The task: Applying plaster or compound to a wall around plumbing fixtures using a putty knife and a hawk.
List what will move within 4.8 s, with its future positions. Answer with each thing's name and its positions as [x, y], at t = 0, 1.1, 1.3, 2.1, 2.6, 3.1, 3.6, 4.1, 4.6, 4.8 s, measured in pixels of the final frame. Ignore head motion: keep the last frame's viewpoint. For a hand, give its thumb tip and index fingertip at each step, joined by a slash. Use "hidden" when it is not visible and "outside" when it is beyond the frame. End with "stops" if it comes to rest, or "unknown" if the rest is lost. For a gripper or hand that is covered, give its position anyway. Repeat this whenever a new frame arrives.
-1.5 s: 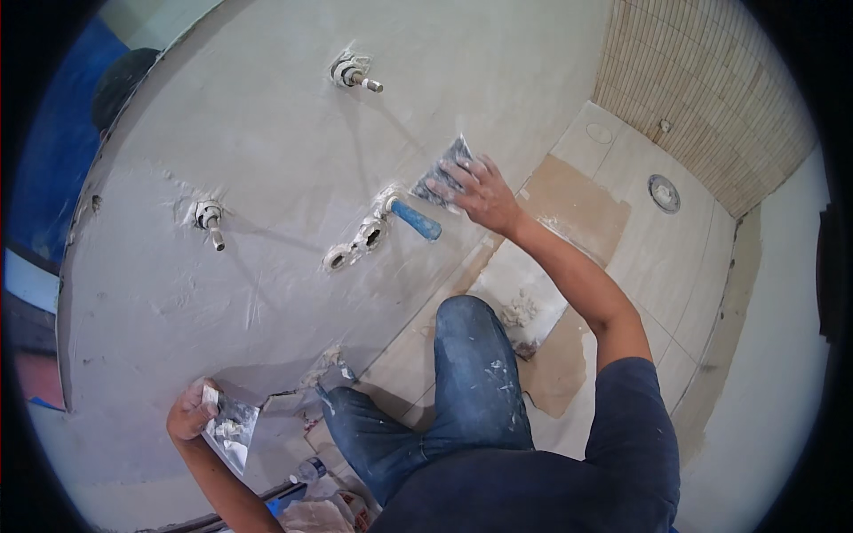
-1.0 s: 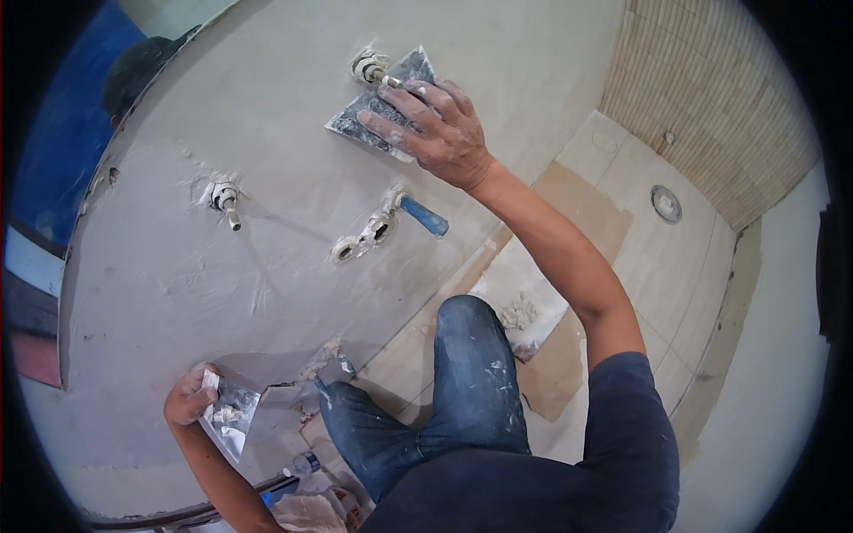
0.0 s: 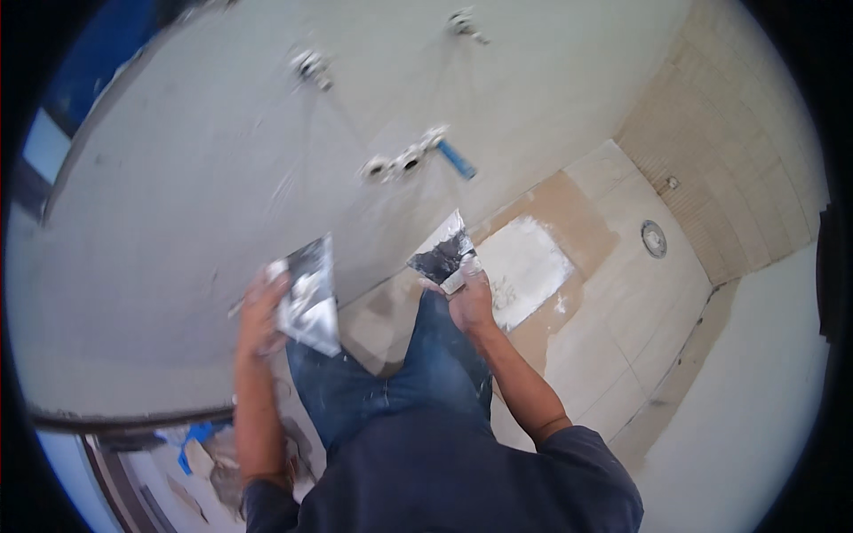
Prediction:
wide metal putty scraper: [445, 253] [329, 302] [361, 324] [314, 317] [352, 311] [445, 290] [526, 128] [496, 57] [486, 94] [486, 113]
wide metal scraper with a plaster lump: [309, 296] [325, 315] [341, 320] [334, 331] [337, 324] [278, 315] [200, 290] [203, 298] stops
left hand: [281, 276]/[283, 262] [288, 289]/[284, 276] [331, 279]/[327, 278] [306, 313]/[312, 303] [306, 306]/[311, 294] [248, 291]/[255, 278] [190, 246]/[198, 242] [189, 256]/[200, 250] [188, 262]/[196, 260] [188, 263]/[194, 262]
right hand: [462, 254]/[451, 238] [344, 310]/[330, 293] [361, 305]/[352, 303] [355, 344]/[340, 322] [375, 343]/[348, 332] [454, 303]/[434, 292] [516, 156]/[515, 128] [483, 89]/[474, 64] [471, 121]/[461, 102] [468, 137]/[459, 120]

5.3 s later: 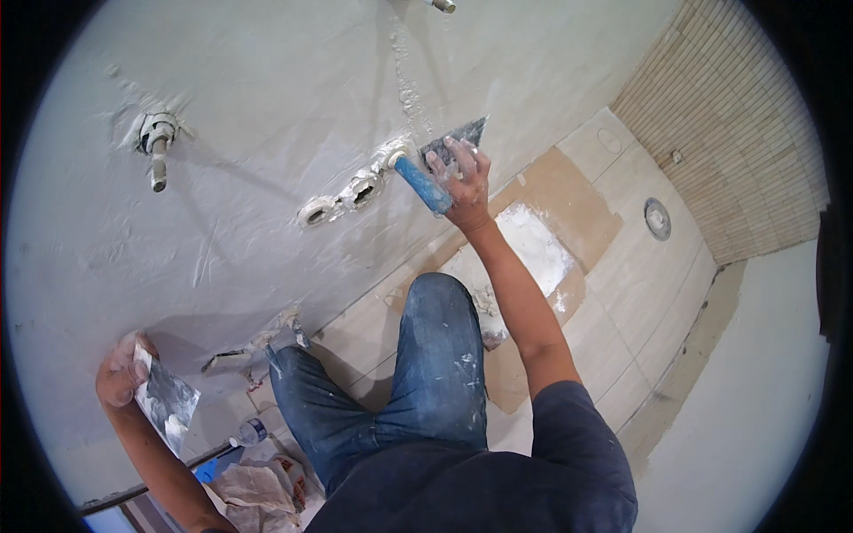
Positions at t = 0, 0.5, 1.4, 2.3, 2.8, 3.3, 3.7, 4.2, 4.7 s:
wide metal putty scraper: [454, 147] [491, 138] [459, 98] [480, 177] [468, 24] [460, 121] [444, 187] [502, 80] [488, 100]
wide metal scraper with a plaster lump: [167, 398] [174, 391] [178, 390] stops
right hand: [438, 174]/[425, 155] [476, 175]/[467, 144] [460, 144]/[428, 124] [468, 208]/[458, 184] [462, 72]/[437, 32] [450, 155]/[435, 125] [428, 208]/[434, 178] [486, 114]/[479, 75] [480, 130]/[471, 96]

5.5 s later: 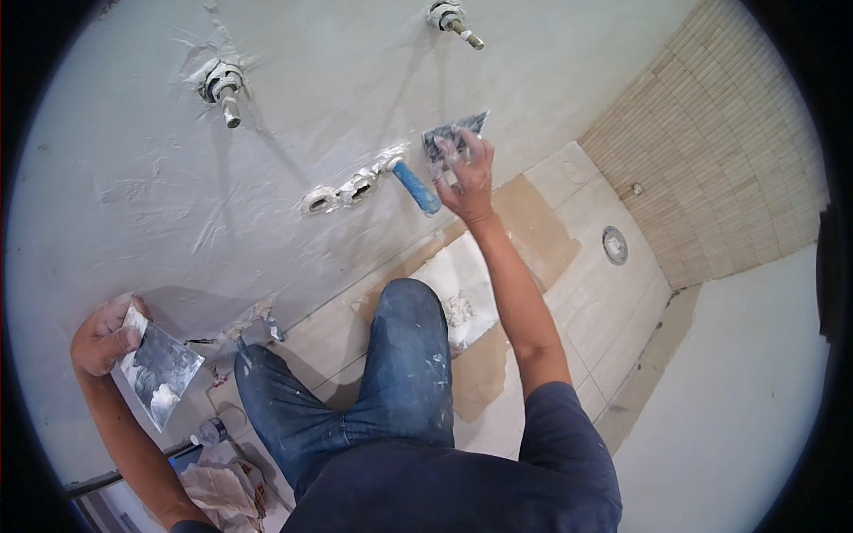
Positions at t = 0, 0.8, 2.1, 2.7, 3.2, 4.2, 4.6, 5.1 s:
wide metal putty scraper: [454, 140] [478, 115] [410, 213] [494, 115] [498, 120] [441, 208] [464, 158] [480, 166]
right hand: [434, 164]/[436, 136] [465, 150]/[460, 117] [406, 233]/[398, 213] [473, 133]/[487, 108] [483, 146]/[488, 115] [428, 216]/[437, 191] [450, 168]/[464, 145] [489, 159]/[482, 155]

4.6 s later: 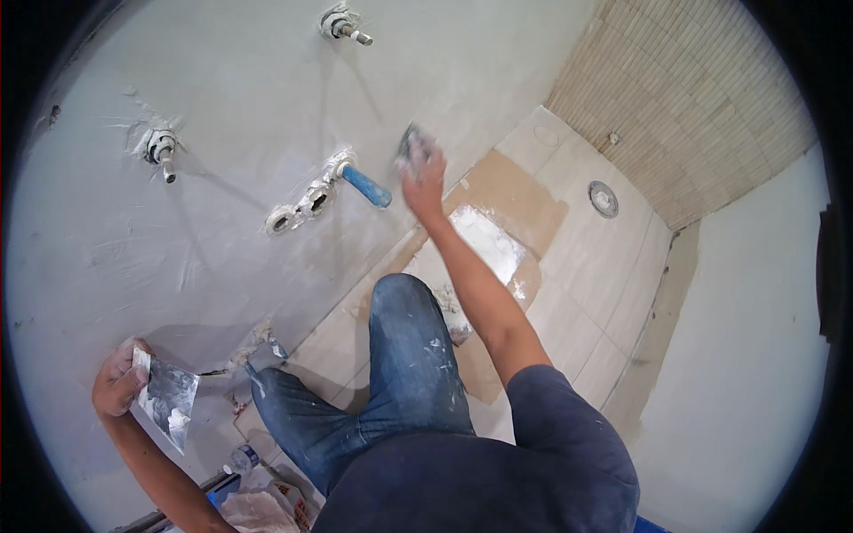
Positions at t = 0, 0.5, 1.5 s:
wide metal putty scraper: [413, 147] [435, 150] [380, 146]
right hand: [402, 159]/[410, 134] [441, 141]/[434, 139] [378, 150]/[379, 124]

